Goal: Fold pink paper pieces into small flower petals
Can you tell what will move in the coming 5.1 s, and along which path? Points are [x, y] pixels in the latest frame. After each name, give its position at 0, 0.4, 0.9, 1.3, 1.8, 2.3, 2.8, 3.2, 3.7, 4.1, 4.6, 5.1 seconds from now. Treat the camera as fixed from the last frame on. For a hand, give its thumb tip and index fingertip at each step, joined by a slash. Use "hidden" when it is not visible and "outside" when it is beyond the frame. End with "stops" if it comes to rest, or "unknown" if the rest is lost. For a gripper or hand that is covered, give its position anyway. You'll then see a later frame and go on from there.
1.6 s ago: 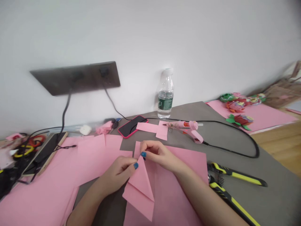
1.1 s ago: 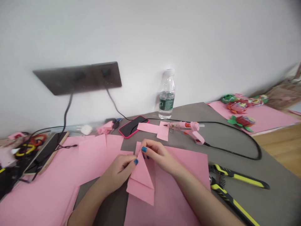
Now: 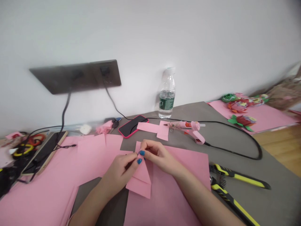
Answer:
folded pink paper piece: [141, 177] [143, 178] [142, 178] [144, 175] [143, 173] [142, 175] [141, 175] [142, 177] [142, 172] [143, 174] [143, 180] [134, 171]
left hand: [141, 158]/[133, 169] [141, 158]/[131, 170] [140, 158]/[129, 169] [140, 160]/[129, 170] [140, 159]/[129, 170] [137, 160]/[129, 170] [137, 161]/[128, 171] [136, 162]/[128, 171] [136, 158]/[127, 168] [136, 160]/[128, 169] [136, 153]/[134, 163] [121, 144]/[117, 156]
right hand: [140, 150]/[144, 157] [140, 150]/[142, 157] [140, 149]/[141, 156] [140, 148]/[141, 154] [141, 150]/[142, 155] [139, 151]/[142, 155] [141, 146]/[141, 152] [140, 148]/[143, 153] [139, 152]/[143, 157] [140, 149]/[147, 157] [135, 158]/[143, 165] [136, 159]/[143, 167]

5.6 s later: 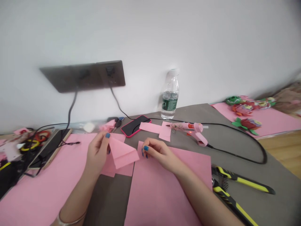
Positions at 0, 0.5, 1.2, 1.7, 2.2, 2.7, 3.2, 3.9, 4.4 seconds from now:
folded pink paper piece: [122, 153] [136, 153] [136, 155] [138, 163] [139, 164] [143, 164] [136, 157] [144, 159] [141, 155]
left hand: [108, 134]/[108, 145] [137, 154]/[133, 154] [137, 151]/[130, 159] [133, 148]/[133, 157] [136, 153]/[138, 156] [137, 154]/[138, 158] [130, 150]/[132, 152] [133, 155]/[136, 160] [125, 155]/[121, 161]
right hand: [144, 146]/[146, 153] [141, 150]/[149, 153] [141, 149]/[144, 155] [140, 154]/[146, 160] [142, 155]/[142, 158] [142, 155]/[142, 155] [144, 151]/[150, 151] [141, 149]/[142, 153] [144, 142]/[147, 148]

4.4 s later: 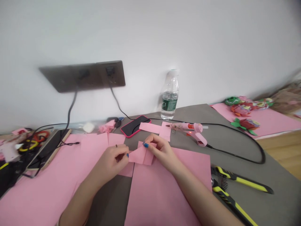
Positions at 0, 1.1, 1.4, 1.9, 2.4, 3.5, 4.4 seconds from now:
folded pink paper piece: [141, 155] [136, 150] [136, 151] [136, 149] [138, 148] [139, 158] [136, 145]
left hand: [125, 155]/[121, 161] [134, 151]/[136, 148] [132, 149]/[131, 155] [131, 147]/[134, 154] [135, 151]/[134, 158] [129, 150]/[130, 153] [131, 144]/[135, 144]
right hand: [144, 142]/[147, 148] [142, 146]/[144, 145] [142, 147]/[143, 147] [143, 146]/[145, 149] [143, 147]/[144, 146] [148, 143]/[147, 148] [142, 149]/[141, 150]

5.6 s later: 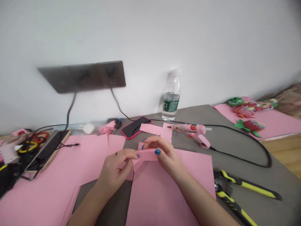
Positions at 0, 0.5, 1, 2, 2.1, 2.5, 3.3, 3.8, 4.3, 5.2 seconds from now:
folded pink paper piece: [145, 156] [140, 154] [141, 155] [139, 154] [139, 154] [138, 154] [138, 159] [138, 160] [138, 160] [137, 157]
left hand: [129, 158]/[137, 159] [127, 155]/[136, 152] [139, 157]/[145, 154] [130, 156]/[135, 155] [134, 155]/[137, 155] [134, 157]/[138, 153] [136, 159]/[142, 158] [137, 160]/[143, 159] [137, 161]/[144, 161] [135, 157]/[141, 154]
right hand: [153, 148]/[144, 144] [145, 150]/[147, 152] [146, 151]/[146, 153] [146, 148]/[144, 148] [146, 149]/[143, 149] [144, 152]/[144, 152] [144, 156]/[146, 157] [144, 157]/[146, 159] [144, 158]/[146, 160] [144, 154]/[145, 155]

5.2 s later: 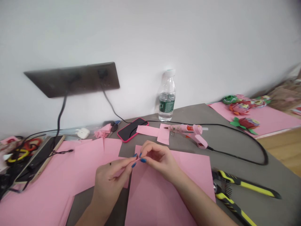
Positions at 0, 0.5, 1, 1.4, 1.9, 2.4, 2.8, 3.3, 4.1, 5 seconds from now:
folded pink paper piece: [134, 162] [134, 165] [132, 163] [133, 165] [140, 154] [138, 161] [138, 155] [136, 149] [137, 151] [143, 158]
left hand: [131, 162]/[137, 158] [132, 163]/[139, 162] [130, 162]/[136, 159] [129, 164]/[134, 167] [112, 150]/[116, 149] [130, 158]/[133, 162] [127, 159]/[134, 156] [126, 151]/[130, 146] [131, 156]/[129, 167] [133, 160]/[132, 153]
right hand: [140, 158]/[141, 160] [140, 160]/[140, 163] [140, 158]/[141, 162] [138, 161]/[139, 165] [149, 147]/[152, 152] [145, 151]/[146, 154] [143, 153]/[143, 155] [146, 152]/[146, 160] [152, 143]/[146, 146] [141, 159]/[141, 160]

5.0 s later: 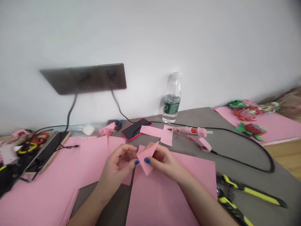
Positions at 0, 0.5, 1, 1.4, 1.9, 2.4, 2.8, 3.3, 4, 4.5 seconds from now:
folded pink paper piece: [147, 157] [141, 159] [141, 164] [141, 163] [142, 165] [141, 165] [141, 166] [141, 167] [141, 163] [136, 166]
left hand: [137, 158]/[136, 152] [135, 156]/[137, 156] [136, 157]/[140, 158] [136, 159]/[141, 160] [136, 160]/[141, 162] [135, 158]/[138, 164] [135, 159]/[139, 164] [135, 159]/[140, 162] [136, 157]/[138, 153] [129, 155]/[133, 155]
right hand: [145, 157]/[145, 159] [141, 157]/[141, 162] [141, 157]/[143, 159] [142, 157]/[145, 159] [142, 159]/[144, 161] [143, 157]/[143, 156] [141, 158]/[142, 161] [143, 156]/[143, 163] [143, 153]/[141, 154] [144, 150]/[147, 157]

